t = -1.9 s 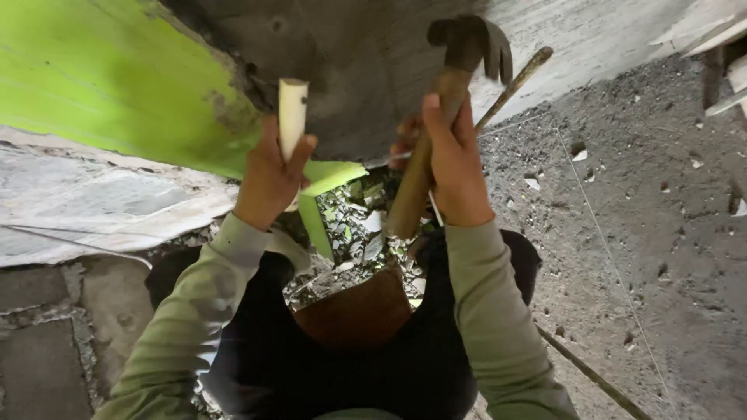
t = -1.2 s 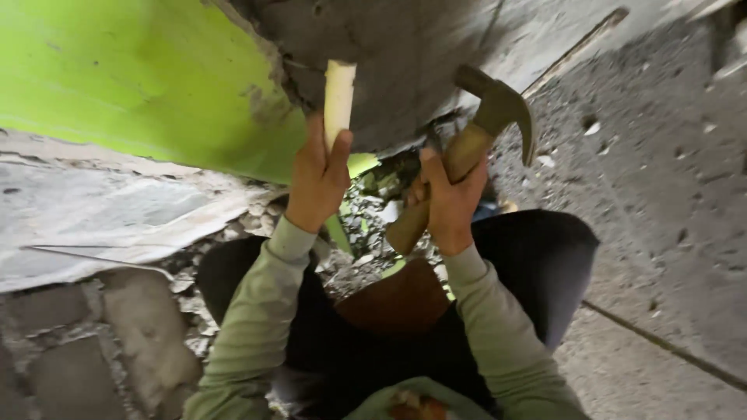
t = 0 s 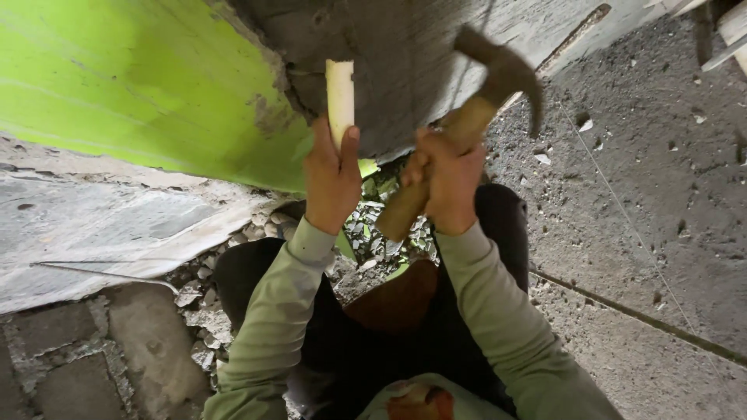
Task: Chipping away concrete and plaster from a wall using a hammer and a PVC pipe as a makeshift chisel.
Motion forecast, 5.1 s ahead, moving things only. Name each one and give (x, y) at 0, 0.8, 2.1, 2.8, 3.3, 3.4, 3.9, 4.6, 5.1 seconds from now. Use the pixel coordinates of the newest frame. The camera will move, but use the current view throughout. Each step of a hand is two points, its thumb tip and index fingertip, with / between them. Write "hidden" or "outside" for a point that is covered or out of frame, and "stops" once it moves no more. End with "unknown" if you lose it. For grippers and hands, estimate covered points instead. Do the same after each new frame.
claw hammer with wooden handle: (469, 123) (405, 142) (448, 140) (410, 140) (451, 132) (447, 133) (397, 142) (417, 142) (432, 137)
short cream PVC pipe: (341, 117) (339, 108) (336, 110) (330, 113) (324, 116) (324, 116) (335, 110) (328, 114) (327, 114)
left hand: (352, 132)/(345, 126) (344, 121)/(343, 119) (339, 123)/(340, 128) (337, 129)/(333, 129) (334, 130)/(328, 127) (338, 128)/(328, 123) (343, 126)/(337, 136) (340, 123)/(332, 133) (320, 122)/(344, 122)
right hand: (424, 134)/(434, 131) (378, 159)/(380, 148) (402, 142)/(418, 141) (379, 155)/(390, 146) (414, 149)/(430, 139) (411, 152)/(424, 140) (367, 162)/(377, 155) (375, 156)/(386, 153) (397, 158)/(409, 157)

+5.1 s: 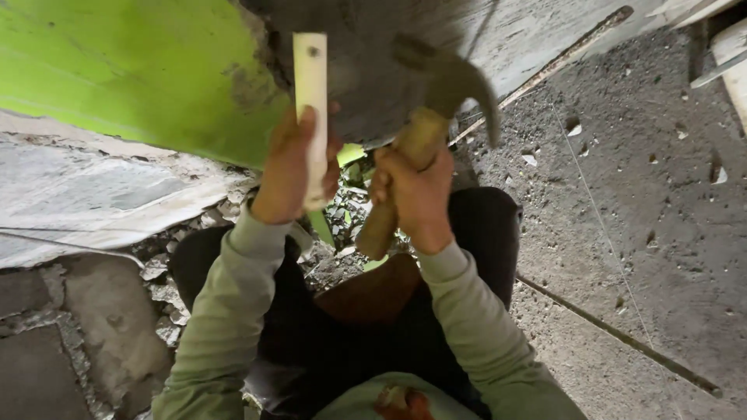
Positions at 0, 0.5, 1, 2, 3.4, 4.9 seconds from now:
claw hammer with wooden handle: (421, 135) (461, 141) (465, 134) (430, 119) (426, 138) (432, 163)
short cream PVC pipe: (312, 100) (323, 113) (331, 102) (325, 102) (332, 110) (320, 100)
left hand: (303, 108)/(330, 110) (331, 131)/(328, 128) (340, 118)/(334, 123) (330, 123)/(317, 95) (338, 133)/(319, 112) (322, 126)/(313, 104)
right hand: (382, 154)/(395, 154) (417, 158)/(432, 148) (419, 144)/(434, 137) (388, 141)/(403, 135) (394, 155)/(404, 146) (390, 168)/(402, 162)

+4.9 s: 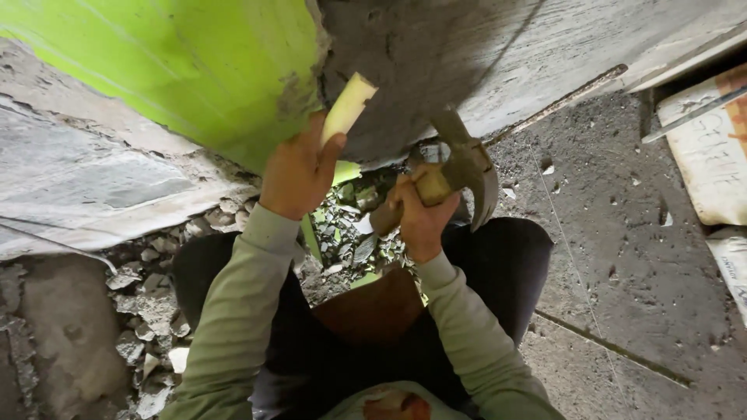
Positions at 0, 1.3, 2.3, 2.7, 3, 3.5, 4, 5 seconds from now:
claw hammer with wooden handle: (439, 184) (392, 165) (432, 178) (407, 161) (398, 157) (400, 163) (412, 189) (459, 134)
short cream PVC pipe: (342, 117) (337, 113) (352, 110) (347, 110) (346, 111) (337, 117) (330, 117) (365, 139)
left hand: (342, 140)/(334, 120) (336, 131)/(335, 114) (352, 129)/(356, 126) (346, 129)/(351, 120) (345, 129)/(350, 127) (337, 137)/(340, 124) (326, 136)/(330, 137) (382, 156)/(364, 143)
right hand: (399, 185)/(412, 181) (361, 173)/(375, 176) (394, 164)/(400, 175) (372, 151)/(378, 150) (372, 161)/(395, 151) (377, 160)/(379, 184) (371, 165)/(376, 170) (426, 140)/(452, 125)

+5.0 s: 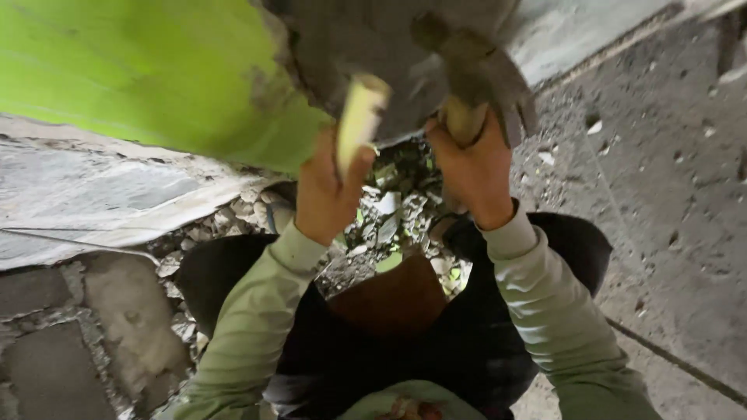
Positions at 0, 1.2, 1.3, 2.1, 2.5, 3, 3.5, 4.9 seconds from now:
claw hammer with wooden handle: (466, 114) (393, 144) (396, 131) (396, 132) (403, 125) (431, 100) (498, 99) (445, 139)
short cream PVC pipe: (356, 131) (334, 104) (334, 102) (330, 99) (327, 92) (351, 118) (378, 118) (358, 93)
left hand: (374, 149)/(357, 134) (356, 111)/(331, 109) (356, 109)/(331, 109) (350, 107)/(326, 104) (354, 113)/(322, 94) (381, 135)/(379, 130) (402, 123)/(383, 115) (373, 116)/(358, 104)
right hand: (427, 126)/(458, 105) (412, 120)/(423, 135) (360, 126)/(377, 143) (381, 142)/(376, 122) (386, 140)/(389, 140) (409, 125)/(414, 115) (470, 113)/(474, 104) (403, 134)/(413, 133)

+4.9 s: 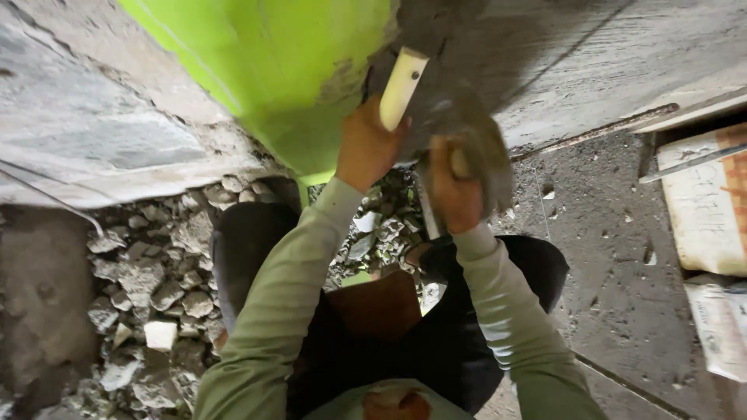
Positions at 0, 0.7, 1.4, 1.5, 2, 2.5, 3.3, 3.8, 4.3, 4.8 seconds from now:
claw hammer with wooden handle: (465, 160) (459, 150) (443, 142) (452, 136) (448, 138) (458, 152) (422, 149) (478, 178) (440, 186) (473, 146)
short cream PVC pipe: (396, 100) (390, 101) (390, 100) (390, 94) (388, 95) (377, 113) (388, 104) stops
left hand: (405, 124)/(391, 110) (400, 118)/(385, 109) (399, 118)/(385, 108) (398, 118)/(383, 109) (403, 120)/(385, 107) (395, 140)/(380, 148) (391, 134)/(387, 151) (388, 139)/(382, 153) (395, 137)/(387, 155) (391, 141)/(382, 155)
right hand: (430, 146)/(435, 149) (422, 130)/(438, 135) (405, 121)/(432, 136) (411, 119)/(438, 128) (413, 139)/(437, 129) (430, 142)/(446, 137) (434, 151)/(443, 138) (435, 153)/(445, 165) (414, 163)/(420, 160) (442, 151)/(450, 146)

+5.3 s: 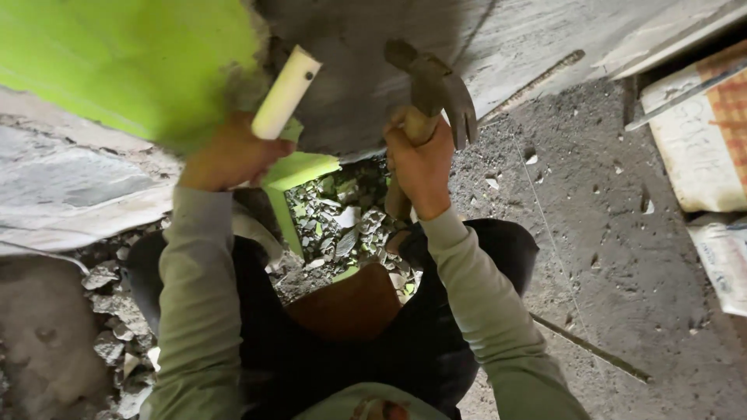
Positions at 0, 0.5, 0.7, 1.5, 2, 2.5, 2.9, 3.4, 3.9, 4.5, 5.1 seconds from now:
claw hammer with wooden handle: (421, 120) (418, 121) (411, 121) (411, 120) (403, 132) (368, 134) (397, 131) (376, 135) (407, 119) (414, 135) (418, 134)
short cream PVC pipe: (278, 107) (309, 108) (318, 102) (322, 118) (318, 107) (318, 102) (321, 97) (317, 106) (320, 96) (306, 103) (328, 94)
left hand: (288, 147)/(272, 152) (335, 128)/(329, 143) (347, 126)/(339, 138) (346, 142)/(328, 155) (344, 119)/(327, 127) (336, 124)/(328, 120) (340, 122)/(330, 116) (345, 126)/(338, 132) (346, 109)/(341, 127) (317, 124)/(309, 130) (337, 120)/(332, 129)
right hand: (390, 133)/(392, 123) (390, 131)/(395, 125) (385, 133)/(390, 125) (386, 137)/(396, 125) (370, 132)/(375, 138) (335, 138)/(343, 122) (367, 122)/(367, 146) (332, 126)/(344, 140) (373, 106)/(388, 130) (384, 135)/(380, 162) (392, 134)/(380, 134)

